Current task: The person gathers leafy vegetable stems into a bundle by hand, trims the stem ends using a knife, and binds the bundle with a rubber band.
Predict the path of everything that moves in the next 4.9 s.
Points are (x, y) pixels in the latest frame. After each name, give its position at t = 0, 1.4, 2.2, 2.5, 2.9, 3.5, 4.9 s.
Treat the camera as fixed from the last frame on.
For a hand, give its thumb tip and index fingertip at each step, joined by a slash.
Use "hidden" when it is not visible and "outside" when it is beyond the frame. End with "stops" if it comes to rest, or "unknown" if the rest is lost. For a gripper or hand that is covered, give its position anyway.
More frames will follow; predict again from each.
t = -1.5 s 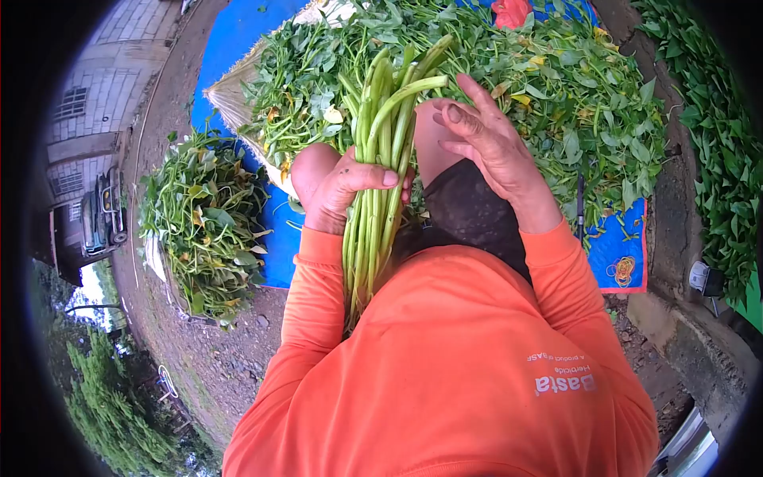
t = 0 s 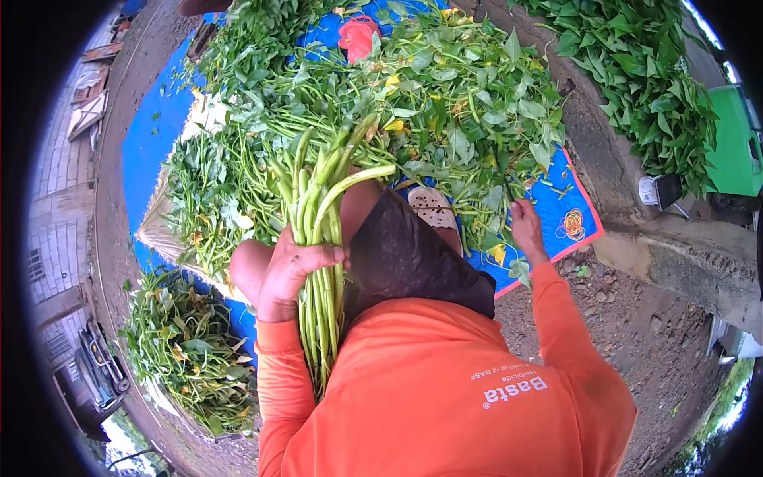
bundle of leafy green stems: (317, 253) (279, 285) (275, 328) (214, 396) (318, 303) (261, 324) (266, 320)
dark curved knife: (509, 194) (486, 175) (456, 145) (486, 173) (493, 188) stops
left hand: (341, 253)/(341, 220) (301, 279)/(307, 232) (255, 355)/(291, 300) (215, 399)/(227, 341) (325, 287)/(353, 256) (271, 331)/(276, 283) (284, 320)/(280, 287)
right hand: (514, 203)/(515, 201) (497, 189)/(502, 187) (468, 168)/(471, 165) (491, 188)/(501, 175) (310, 266)/(293, 224) (238, 258)/(241, 217) (234, 274)/(217, 230)

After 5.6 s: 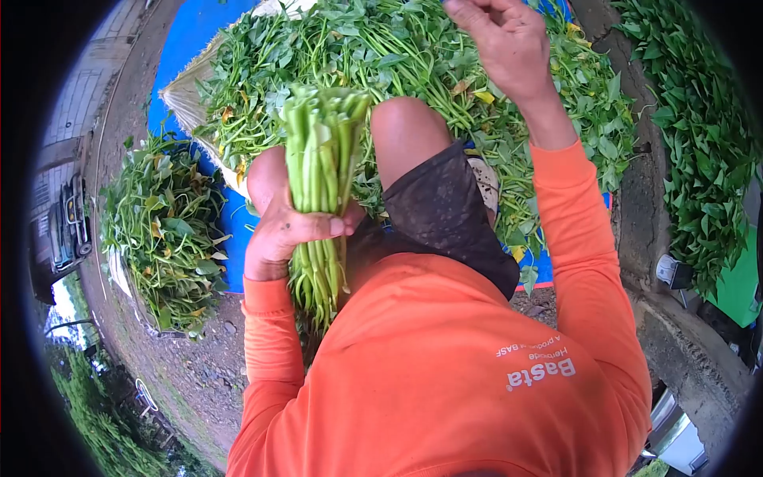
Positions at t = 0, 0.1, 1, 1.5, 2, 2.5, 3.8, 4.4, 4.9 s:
bundle of leafy green stems: (318, 215) (270, 225) (196, 310) (194, 291) (170, 260) (191, 199) (216, 218) (153, 224) (231, 199)
single leafy green stem: hidden hidden (427, 70) outside outside (185, 87) (231, 114) (193, 62) (396, 181)
left hand: (335, 225)/(337, 176) (286, 229)/(279, 177) (163, 304)/(158, 275) (165, 283)/(161, 246) (164, 263)/(164, 212) (183, 223)/(209, 101) (189, 207)/(232, 133) (114, 207)/(133, 135) (168, 145)/(194, 108)
right hand: (449, 28)/(454, 12) (494, 32)/(502, 19) (445, 85)/(451, 89) outside unknown

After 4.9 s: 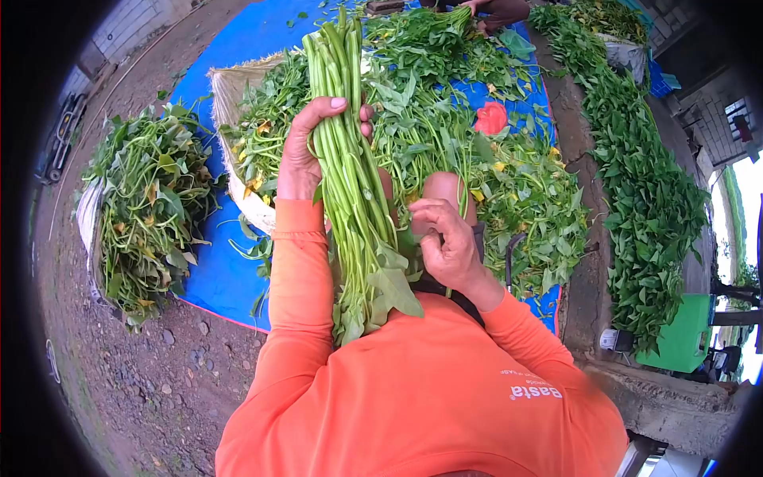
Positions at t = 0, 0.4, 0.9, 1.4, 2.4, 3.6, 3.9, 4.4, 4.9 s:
bundle of leafy green stems: (349, 173) (322, 171) (366, 125) (386, 127) (429, 269) (433, 265) (433, 261) (431, 253) (440, 254)
single leafy green stem: (461, 212) (457, 210) (448, 109) (415, 112) hidden hidden hidden hidden hidden
left hand: (337, 101)/(362, 95) (291, 110)/(332, 90) (342, 60)/(379, 43) (374, 54)/(402, 45) (440, 283)/(433, 265) (451, 283)/(455, 255) (448, 286)/(456, 249) (458, 276)/(430, 220) (428, 188)/(452, 222)
right hand: (434, 234)/(415, 215) (468, 241)/(453, 233) (451, 94)/(441, 71) (405, 46)/(413, 49) (505, 314)/(503, 318) (547, 318)/(546, 314) (467, 273)/(455, 243) (436, 236)/(436, 218) (451, 248)/(447, 217)

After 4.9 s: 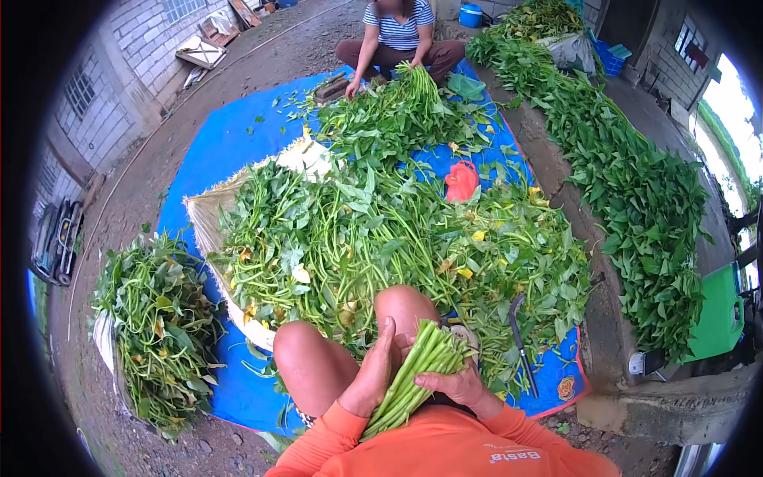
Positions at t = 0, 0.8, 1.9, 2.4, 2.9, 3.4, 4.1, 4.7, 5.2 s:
bundle of leafy green stems: (414, 379) (427, 375) (427, 350) (408, 379) (413, 386) (378, 372) (392, 396) (403, 371) (395, 356)
yellow rubber band: hidden hidden (380, 391) (420, 355) (417, 379) (384, 367) (394, 390) (404, 361) (401, 338)
left hand: (388, 319)/(426, 337) (426, 340)/(412, 349) (420, 377)/(419, 369) (392, 344)/(407, 359) (398, 346)/(410, 342) (394, 402)/(393, 367) (374, 410)/(396, 367) (422, 387)/(403, 348) (416, 365)/(386, 343)
right hand: (419, 378)/(412, 344) (452, 383)/(444, 367) (394, 390)/(375, 377) (472, 344)/(449, 350) (430, 346)/(419, 360) (416, 359)/(403, 343) (400, 381)/(380, 338) (415, 341)/(403, 291) (406, 317)/(430, 281)

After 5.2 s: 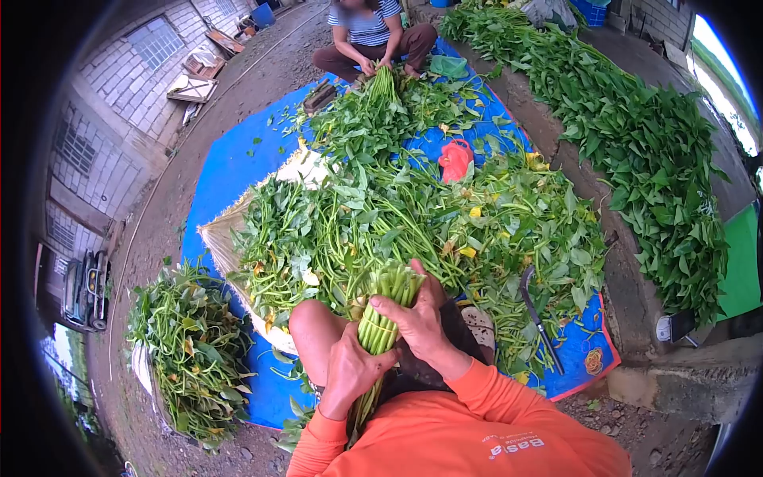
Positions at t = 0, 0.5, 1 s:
bundle of leafy green stems: (374, 343) (366, 347) (188, 321)
yellow rubber band: (379, 326) (371, 325) (115, 285)
left hand: (395, 351)/(367, 331) (390, 356)/(370, 326) (155, 349)/(160, 244)
right hand: (379, 304)/(406, 266) (375, 291)/(358, 283) (269, 426)/(230, 254)

